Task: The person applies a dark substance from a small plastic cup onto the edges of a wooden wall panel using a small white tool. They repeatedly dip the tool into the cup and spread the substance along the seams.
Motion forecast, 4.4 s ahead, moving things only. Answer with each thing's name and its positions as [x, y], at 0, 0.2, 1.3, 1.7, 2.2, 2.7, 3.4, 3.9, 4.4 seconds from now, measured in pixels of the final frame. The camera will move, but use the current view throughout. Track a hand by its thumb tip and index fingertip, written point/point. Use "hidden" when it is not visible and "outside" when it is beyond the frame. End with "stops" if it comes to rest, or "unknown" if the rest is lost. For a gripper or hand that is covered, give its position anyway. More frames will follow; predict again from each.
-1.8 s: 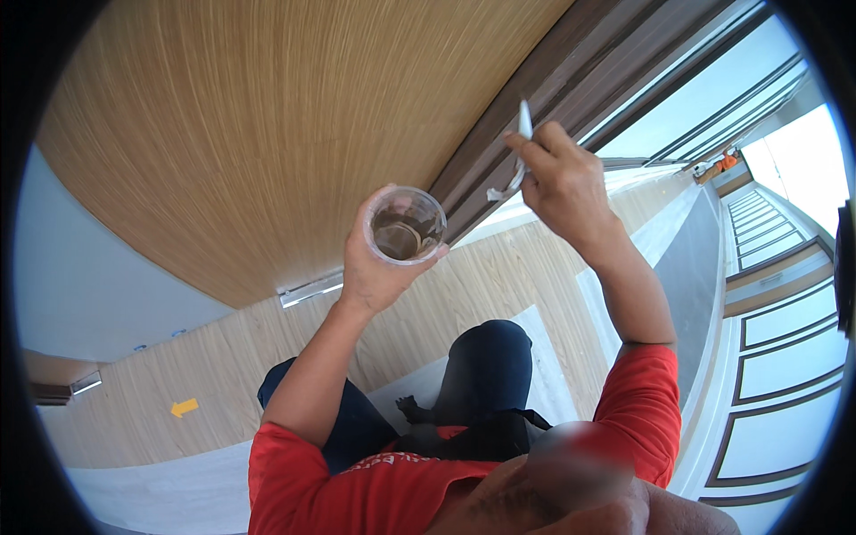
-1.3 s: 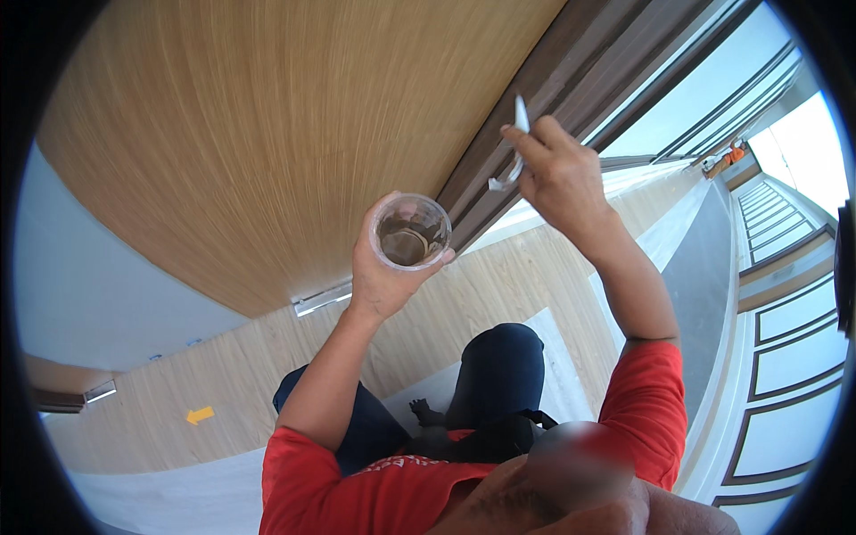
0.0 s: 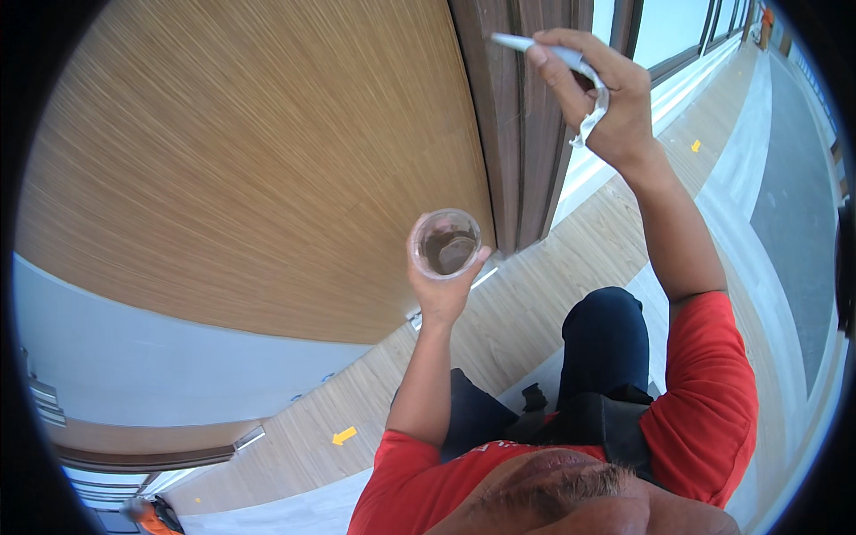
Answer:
small white pointed applicator tool: [551, 53] [552, 58] [550, 29] [549, 23] [541, 22] [524, 15] [515, 23] [520, 37] outside
right hand: [538, 64]/[537, 46] [538, 70]/[537, 50] [534, 38]/[533, 19] [532, 33]/[531, 17] [524, 36]/[514, 14] [525, 35]/[508, 24] [519, 39]/[502, 26] [516, 53]/[505, 39] [513, 19]/[501, 1]

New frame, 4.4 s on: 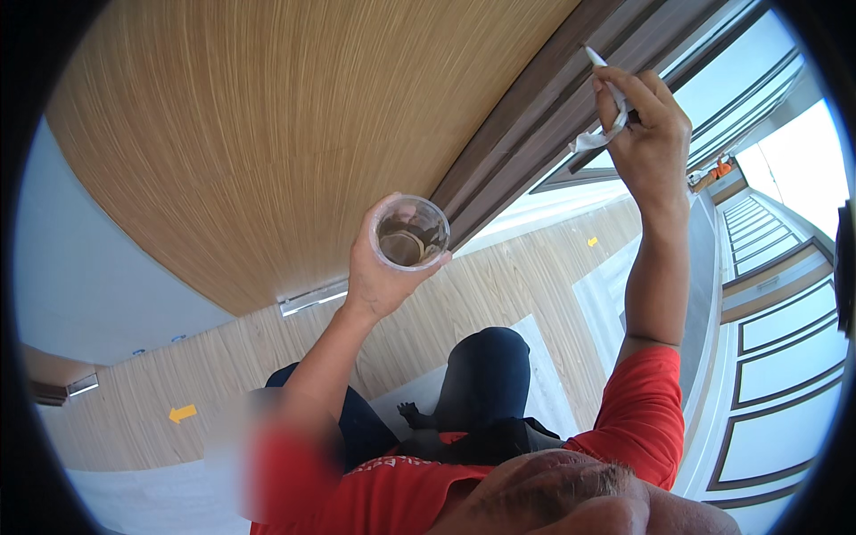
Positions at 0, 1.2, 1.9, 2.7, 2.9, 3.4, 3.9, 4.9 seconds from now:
small white pointed applicator tool: [610, 84] [650, 48] [657, 47] [667, 43] [661, 45] [652, 47] [671, 32] [577, 131]
right hand: [595, 94]/[598, 77] [633, 52]/[645, 35] [637, 55]/[648, 35] [649, 47]/[667, 42] [647, 48]/[666, 44] [636, 50]/[653, 44] [654, 35]/[671, 31] [567, 137]/[570, 122]

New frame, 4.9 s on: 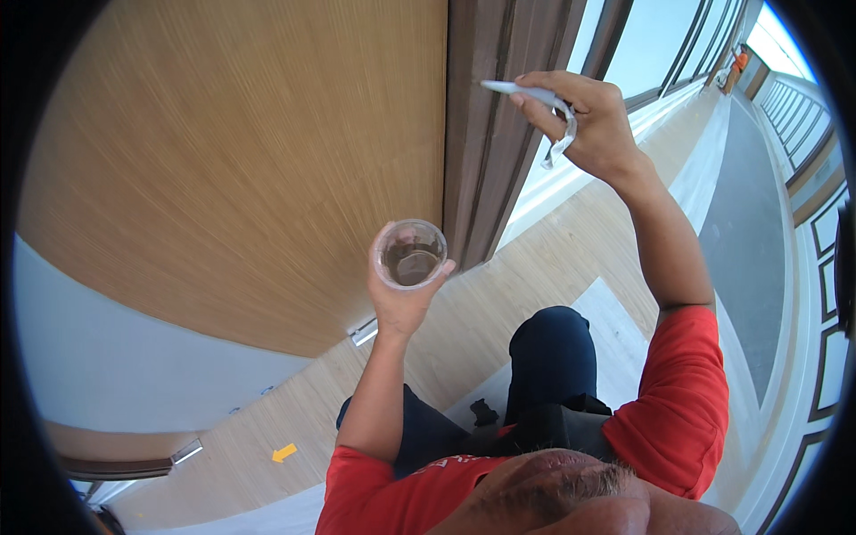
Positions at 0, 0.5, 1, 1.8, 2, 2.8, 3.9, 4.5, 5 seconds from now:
clear plastic cup: [411, 254] [410, 257] [406, 256] [405, 257] [406, 258] [406, 257] [410, 256] [400, 260] [389, 264]
small white pointed applicator tool: [531, 92] [522, 120] [528, 103] [521, 104] [522, 107] [526, 88] [525, 105] [478, 194] [510, 108]
left hand: [450, 267]/[396, 225] [446, 268]/[396, 226] [445, 268]/[394, 228] [442, 270]/[395, 228] [443, 270]/[395, 227] [445, 269]/[395, 228] [448, 269]/[395, 227] [437, 274]/[391, 232] [424, 275]/[379, 240]
right hand: [522, 105]/[521, 86] [514, 130]/[509, 110] [519, 112]/[515, 91] [513, 116]/[510, 97] [513, 119]/[510, 100] [519, 102]/[518, 83] [517, 115]/[518, 97] [468, 205]/[462, 187] [504, 116]/[504, 97]

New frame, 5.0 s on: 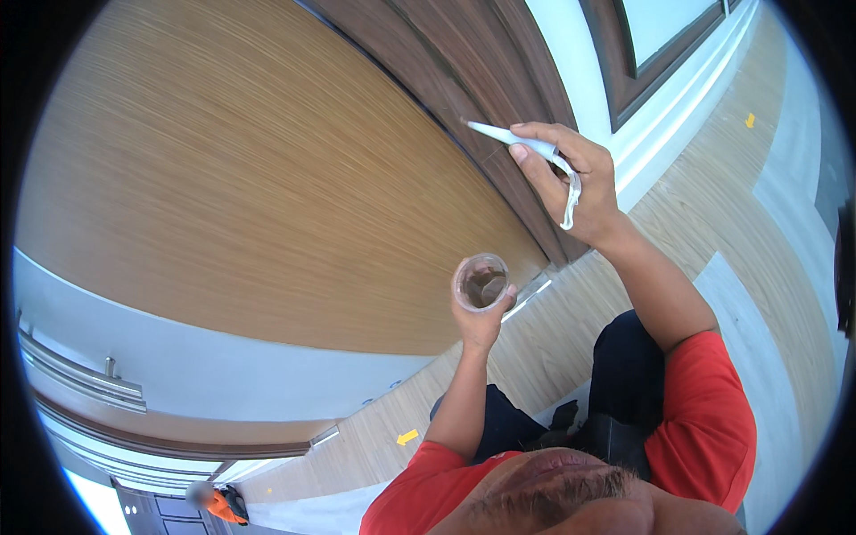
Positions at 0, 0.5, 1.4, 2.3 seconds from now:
small white pointed applicator tool: [524, 142] [502, 122] [521, 145] [515, 169]
right hand: [519, 154]/[516, 132] [497, 132]/[497, 113] [517, 152]/[517, 136] [511, 177]/[510, 161]

